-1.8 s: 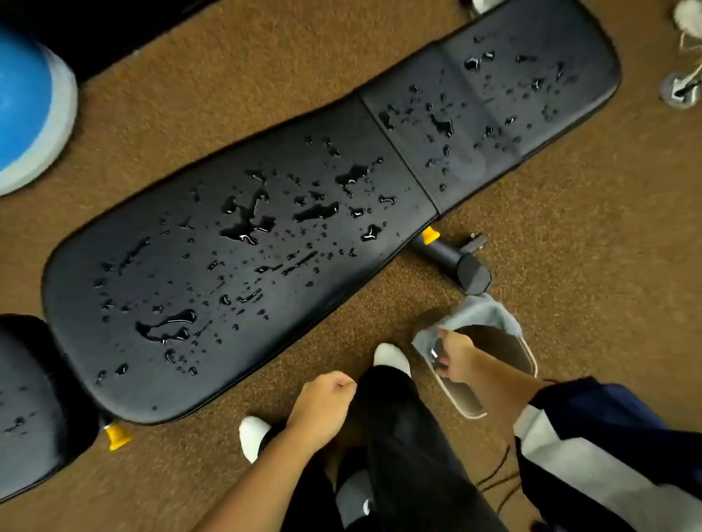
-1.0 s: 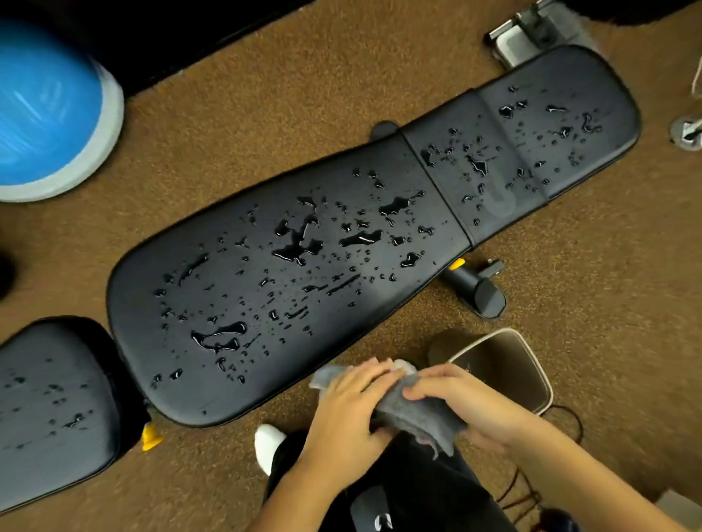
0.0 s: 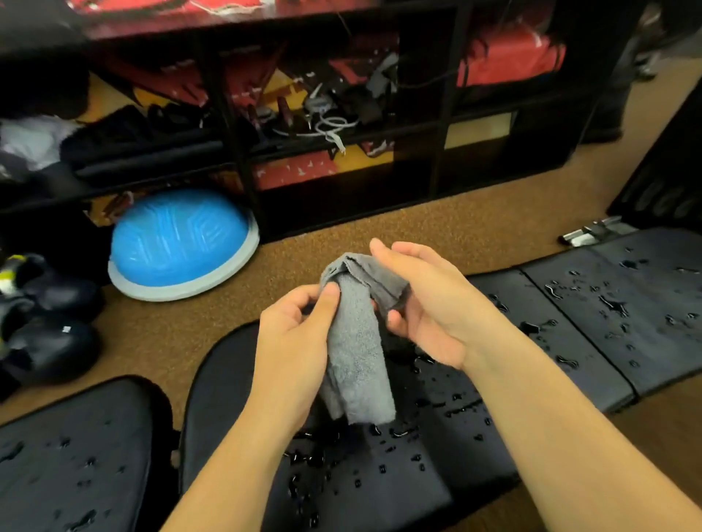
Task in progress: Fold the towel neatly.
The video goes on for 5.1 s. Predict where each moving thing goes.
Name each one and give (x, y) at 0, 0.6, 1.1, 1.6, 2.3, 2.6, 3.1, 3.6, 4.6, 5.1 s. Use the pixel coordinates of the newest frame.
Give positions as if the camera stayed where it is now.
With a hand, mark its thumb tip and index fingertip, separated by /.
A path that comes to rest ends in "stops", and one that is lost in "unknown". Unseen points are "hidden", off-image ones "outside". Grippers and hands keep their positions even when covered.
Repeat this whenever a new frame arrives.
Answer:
small gray towel: (355, 335) (362, 479) outside outside outside outside outside outside outside outside
left hand: (337, 284)/(353, 294) (341, 372)/(383, 397) outside outside outside outside outside outside outside outside
right hand: (367, 246)/(387, 243) (378, 398)/(426, 294) outside/(444, 458) outside outside outside outside outside outside outside

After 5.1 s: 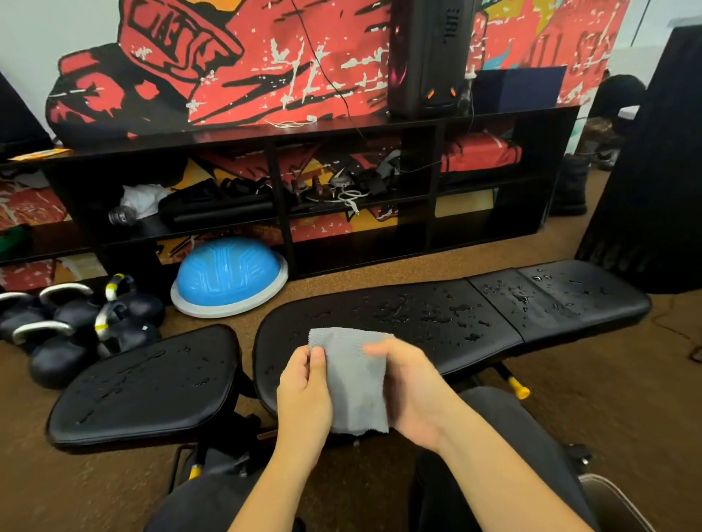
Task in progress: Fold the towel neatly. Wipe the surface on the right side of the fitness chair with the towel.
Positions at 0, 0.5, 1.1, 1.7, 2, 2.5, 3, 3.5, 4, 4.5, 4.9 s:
small gray towel: (353, 378) (462, 357) (609, 345) (633, 300) (627, 297) (607, 298) (599, 280) (588, 270) (585, 272) (577, 274) (584, 276)
left hand: (315, 345)/(332, 358) (441, 326)/(440, 352) (534, 343)/(534, 332) (526, 355)/(534, 328) (526, 359)/(534, 328) (528, 359)/(534, 328) (528, 361)/(534, 331) (527, 357)/(534, 331) stops
right hand: (360, 348)/(344, 346) (468, 320)/(458, 339) (627, 331)/(620, 347) (606, 290)/(604, 298) (597, 291)/(605, 286) (582, 299)/(579, 289) (573, 281)/(571, 271) (564, 268)/(564, 260) (559, 271)/(558, 263) (558, 277)/(553, 268) (560, 274)/(563, 269)

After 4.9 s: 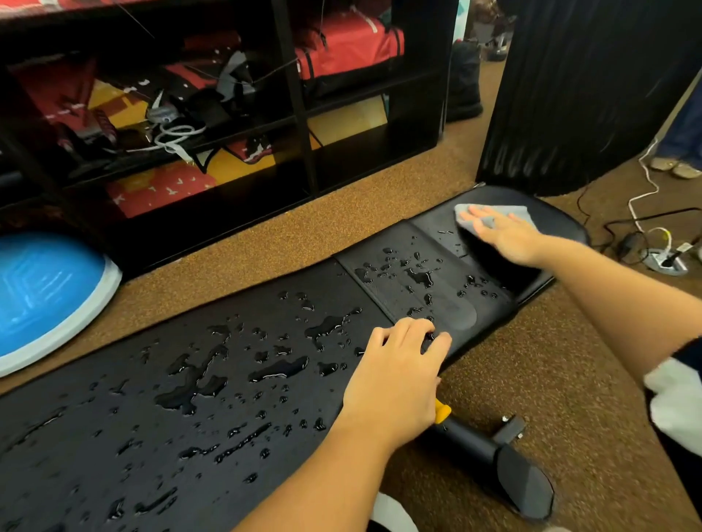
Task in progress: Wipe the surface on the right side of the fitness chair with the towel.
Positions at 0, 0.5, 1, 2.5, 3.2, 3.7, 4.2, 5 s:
small gray towel: (499, 216) (513, 218) (477, 217) (465, 210) (517, 264) (545, 260) (517, 229) (552, 249)
right hand: (468, 221)/(470, 208) (479, 221)/(476, 207) (445, 230)/(440, 210) (448, 222)/(429, 200) (490, 276)/(477, 255) (532, 265)/(518, 248) (486, 236)/(474, 219) (540, 264)/(530, 241)

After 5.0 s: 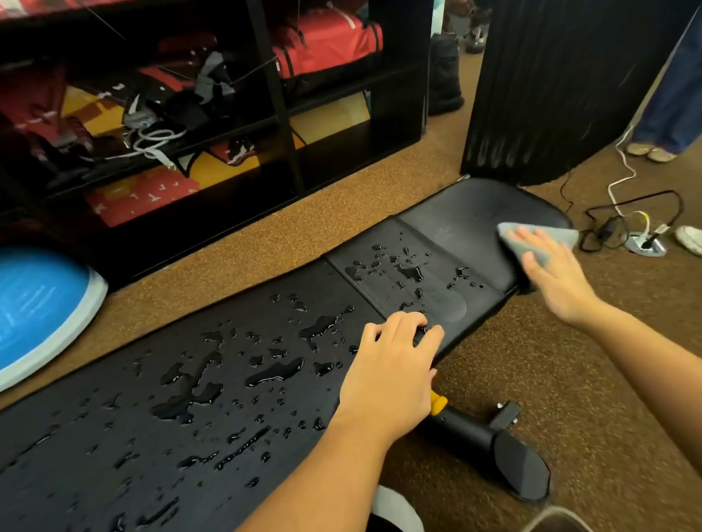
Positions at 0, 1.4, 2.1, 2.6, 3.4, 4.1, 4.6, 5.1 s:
small gray towel: (536, 238) (461, 198) (507, 185) (547, 198) (532, 238) (514, 281) (484, 283) (467, 291)
left hand: (433, 377)/(435, 332) (434, 378)/(437, 332) (434, 377)/(437, 332) (431, 377)/(434, 335) (432, 369)/(436, 323) (308, 416)/(313, 391) (252, 506)/(248, 472) (263, 506)/(258, 473)
right hand: (525, 253)/(515, 231) (446, 201)/(433, 202) (484, 183)/(481, 189) (542, 192)/(535, 199) (520, 244)/(517, 227) (494, 284)/(495, 270) (462, 308)/(454, 278) (437, 298)/(431, 277)

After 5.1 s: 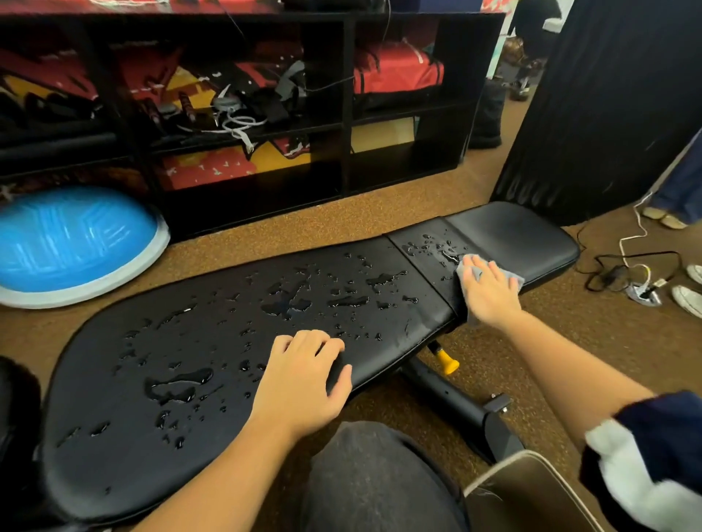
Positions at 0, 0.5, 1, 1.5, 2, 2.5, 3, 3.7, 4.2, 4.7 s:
small gray towel: (494, 275) (468, 317) (498, 267) (510, 251) (500, 293) (495, 280) (538, 261) (547, 255) (531, 257) (543, 252)
right hand: (471, 276)/(467, 263) (460, 298)/(450, 294) (475, 276)/(484, 268) (486, 250)/(485, 241) (517, 256)/(495, 284) (504, 267)/(530, 248) (507, 253)/(511, 243) (530, 260)/(527, 250) (522, 259)/(514, 252) (520, 256)/(520, 247)

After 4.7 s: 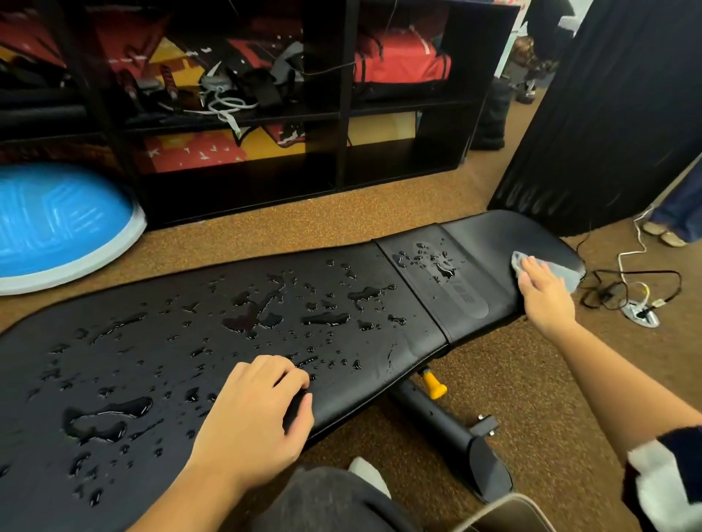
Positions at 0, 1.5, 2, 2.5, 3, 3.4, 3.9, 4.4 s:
small gray towel: (550, 271) (469, 300) (484, 290) (454, 280) (433, 276) (476, 265) (447, 265) (424, 268)
right hand: (524, 274)/(524, 262) (446, 307)/(434, 290) (469, 300)/(462, 283) (449, 290)/(435, 280) (428, 285)/(415, 278) (465, 269)/(453, 261) (443, 278)/(428, 267) (420, 281)/(404, 272)

